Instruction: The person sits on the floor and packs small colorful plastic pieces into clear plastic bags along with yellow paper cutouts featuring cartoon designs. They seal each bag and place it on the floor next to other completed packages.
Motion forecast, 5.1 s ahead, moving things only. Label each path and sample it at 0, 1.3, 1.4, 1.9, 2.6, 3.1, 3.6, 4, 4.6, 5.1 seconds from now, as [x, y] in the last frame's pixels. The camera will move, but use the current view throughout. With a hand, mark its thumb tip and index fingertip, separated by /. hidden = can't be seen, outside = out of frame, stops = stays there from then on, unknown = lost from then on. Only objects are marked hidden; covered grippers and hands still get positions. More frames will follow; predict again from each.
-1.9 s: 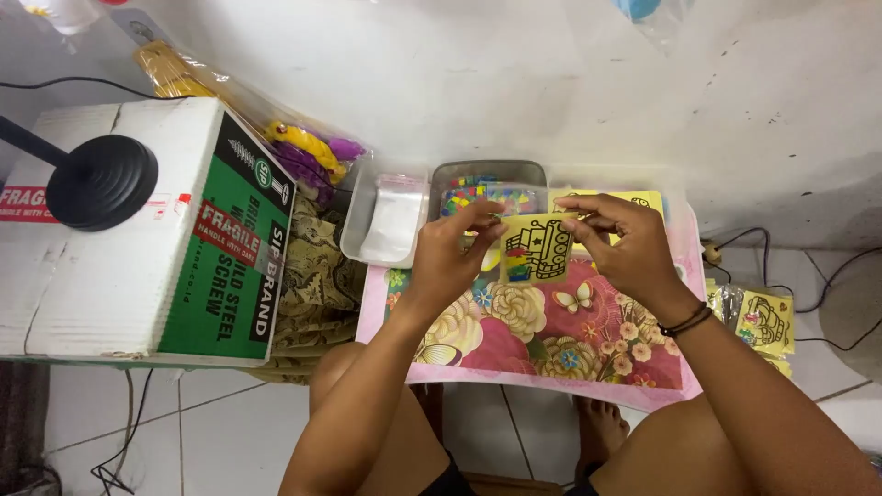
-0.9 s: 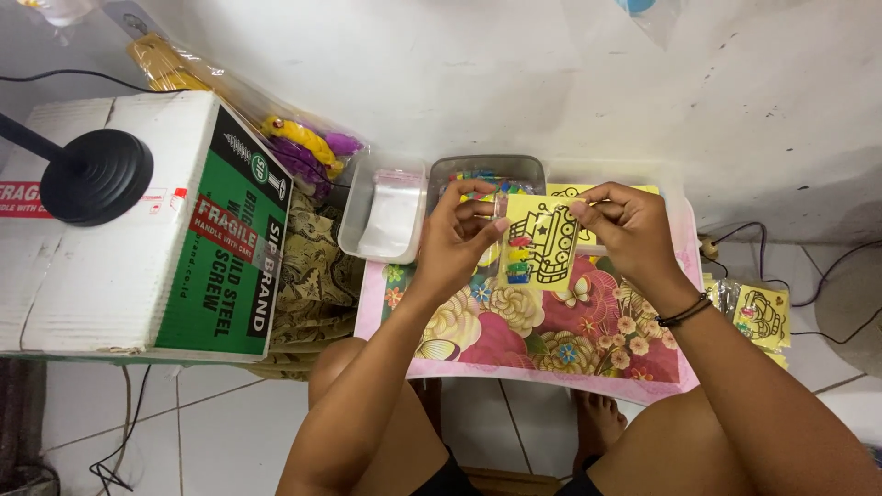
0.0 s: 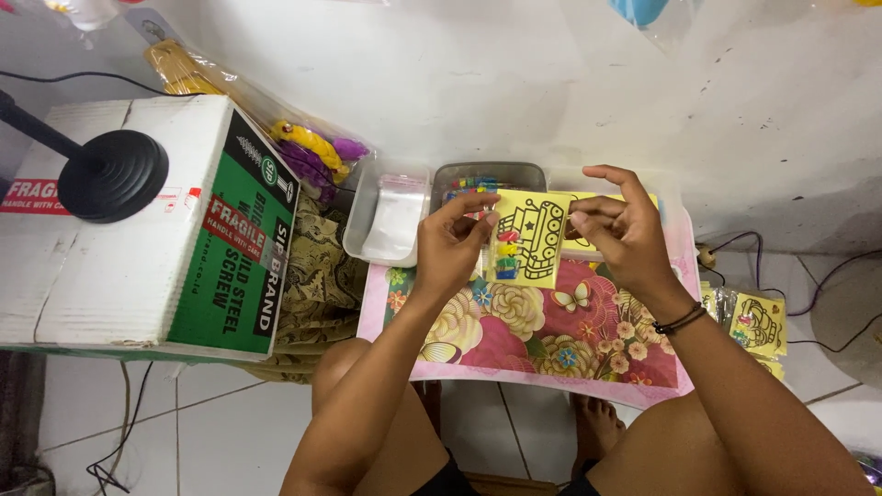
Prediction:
bagged yellow tank card with colorful pieces: [528, 238] [540, 222] [540, 221] [542, 218] [546, 218] [542, 226] [534, 236] [527, 241] [544, 232] [547, 228]
left hand: [495, 218]/[499, 199] [507, 236]/[493, 179] [507, 236]/[492, 178] [500, 224]/[492, 179] [494, 211]/[484, 186] [495, 221]/[487, 188] [476, 200]/[477, 179] [480, 208]/[475, 192] [511, 239]/[496, 181] [511, 240]/[497, 196]
right hand: [576, 216]/[586, 167] [578, 216]/[591, 176] [579, 214]/[592, 174] [584, 208]/[594, 180] [588, 207]/[585, 192] [581, 213]/[578, 197] [569, 222]/[569, 206] [570, 224]/[561, 211] [584, 218]/[574, 200] [583, 220]/[594, 198]

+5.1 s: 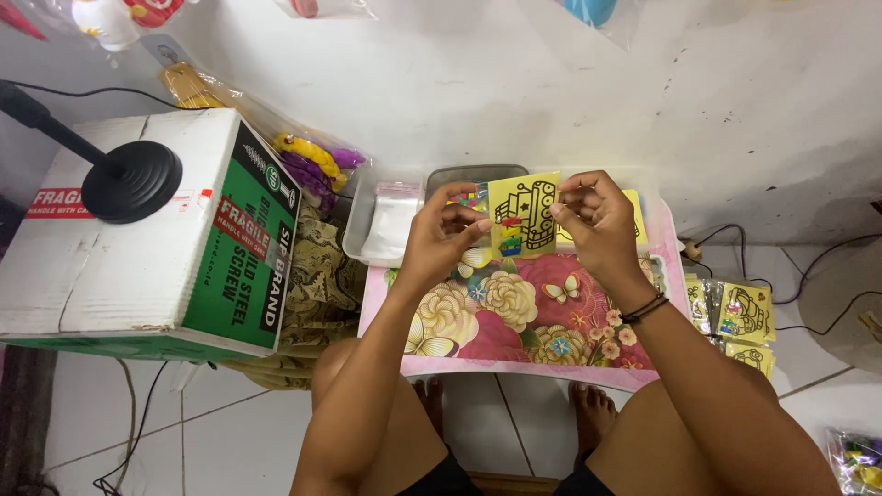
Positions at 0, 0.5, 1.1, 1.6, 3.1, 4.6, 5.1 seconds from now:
bagged yellow tank card with colorful pieces: [524, 215] [563, 200] [704, 243] [827, 376] outside [740, 492] [741, 491]
left hand: [491, 227]/[477, 188] [490, 212]/[475, 183] [517, 232]/[520, 219] [506, 237]/[505, 226] [499, 246]/[499, 240] [508, 259]/[508, 251] [518, 256]/[517, 256]
right hand: [556, 206]/[564, 185] [592, 187]/[611, 170] [722, 239]/[752, 223] [848, 386]/[859, 376] outside outside [727, 491]/[739, 480]

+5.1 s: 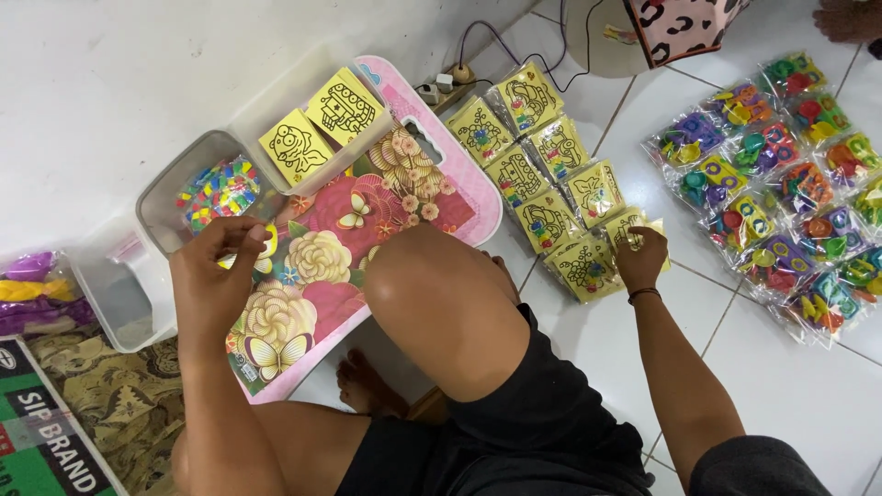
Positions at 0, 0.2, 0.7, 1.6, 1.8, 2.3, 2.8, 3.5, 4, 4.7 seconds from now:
bagged yellow tank card with colorful pieces: [631, 237] [629, 228] [602, 289] hidden hidden hidden hidden hidden hidden hidden
clear plastic bag: hidden hidden hidden hidden hidden hidden [141, 276] [129, 291] [82, 242] [224, 216]
left hand: [258, 228]/[260, 227] [254, 227]/[258, 227] [201, 246]/[197, 230] [288, 317]/[284, 318] [283, 316]/[280, 315] [280, 309]/[283, 309] [281, 302]/[286, 300] [265, 327]/[263, 327] [69, 270]/[132, 210] [196, 230]/[210, 235]
right hand: [625, 243]/[629, 228] [627, 240]/[632, 221] [599, 123]/[609, 90] [130, 303]/[123, 301] [191, 297]/[179, 280] [204, 273]/[199, 271] [141, 307]/[171, 285] [73, 286]/[129, 281] outside/[34, 204] [183, 181]/[193, 179]

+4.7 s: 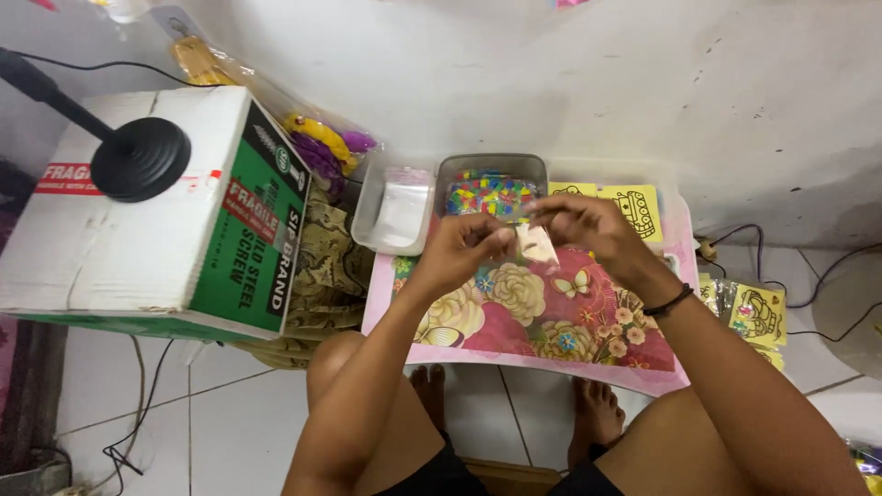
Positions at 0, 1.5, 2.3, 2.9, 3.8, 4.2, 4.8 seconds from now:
clear plastic bag: [531, 241] [537, 237] [450, 197] [448, 195] [488, 193] stops
left hand: [510, 236]/[511, 244] [538, 237]/[532, 232] [431, 230]/[432, 216] [425, 225]/[424, 220] [453, 220]/[450, 221] stops
right hand: [556, 216]/[532, 206] [551, 243]/[547, 234] [524, 263]/[514, 251] [566, 258]/[559, 249] [606, 227]/[602, 221] [590, 220]/[589, 214] [563, 231]/[572, 209]

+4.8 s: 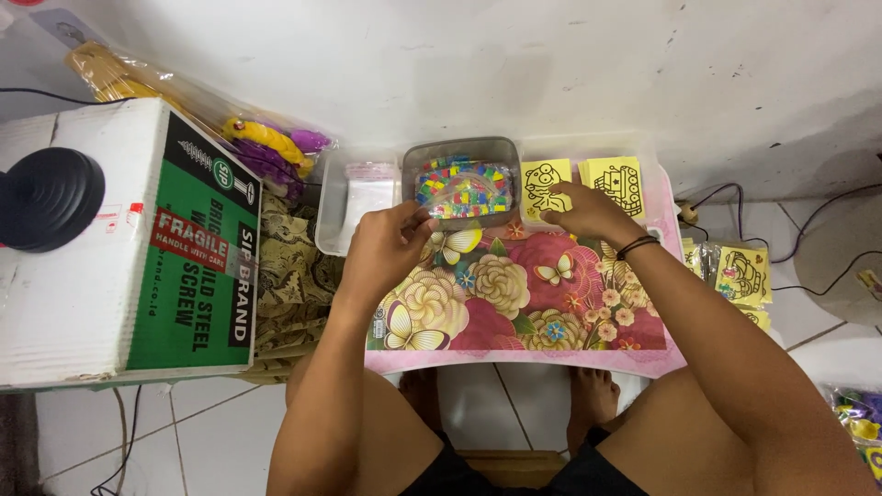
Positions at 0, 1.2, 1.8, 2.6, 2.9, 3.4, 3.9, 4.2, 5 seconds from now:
yellow fish card: [546, 189] [572, 142] [578, 160] [583, 157] [570, 169] [535, 194] [515, 213] [503, 217] [516, 222]
clear plastic bag: [464, 192] [468, 200] [478, 204] [474, 215] [473, 219] [475, 225] [497, 221] [501, 218] [519, 220]
left hand: [430, 227]/[427, 225] [440, 235]/[437, 236] [452, 239]/[448, 239] [458, 245]/[449, 240] [456, 247]/[452, 246] [457, 244]/[455, 240] [463, 249]/[482, 223] [483, 253]/[493, 217] [505, 276]/[519, 219]
right hand: [545, 219]/[552, 193] [604, 171]/[610, 137] [619, 170]/[631, 123] [618, 170]/[620, 155] [598, 183]/[605, 172] [570, 195]/[571, 183] [551, 203]/[542, 188] [542, 193]/[538, 180] [533, 213]/[545, 201]

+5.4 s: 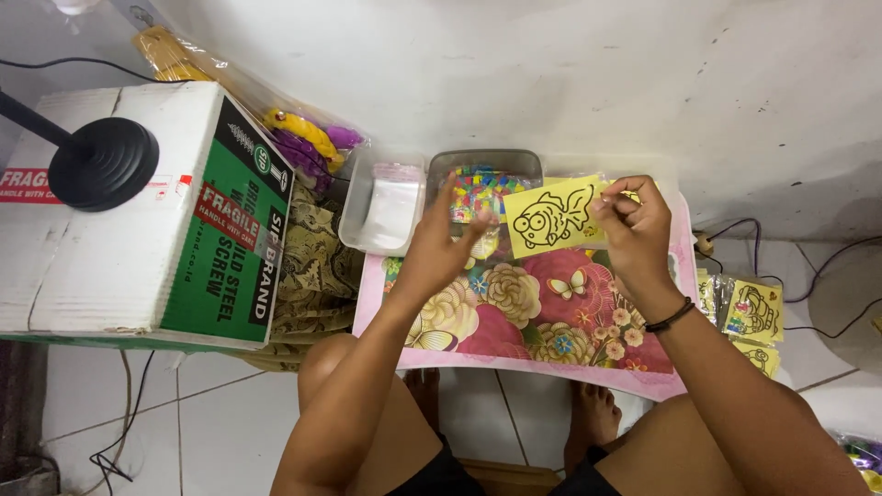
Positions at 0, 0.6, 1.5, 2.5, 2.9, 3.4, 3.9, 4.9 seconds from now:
yellow fish card: [554, 216] [529, 209] [456, 187] [387, 165] [390, 164] [388, 164] [389, 166] [452, 178]
clear plastic bag: [557, 216] [532, 208] [478, 182] [408, 150] [411, 148] [409, 148] [409, 152] [472, 169]
bunch of small colorful plastic pieces: hidden hidden hidden hidden hidden hidden [504, 198] [570, 189]
left hand: [493, 212]/[461, 174] [495, 234]/[496, 223] [443, 205]/[442, 201] [377, 187]/[382, 184] [381, 187]/[384, 185] [383, 185]/[385, 185] [382, 185]/[387, 187] [444, 198]/[441, 197]
right hand: [592, 201]/[607, 190] [586, 204]/[618, 183] [553, 189]/[569, 157] [505, 212]/[519, 214] [513, 211]/[518, 218] [482, 208]/[499, 224] [498, 202]/[505, 201] [576, 165]/[562, 182]

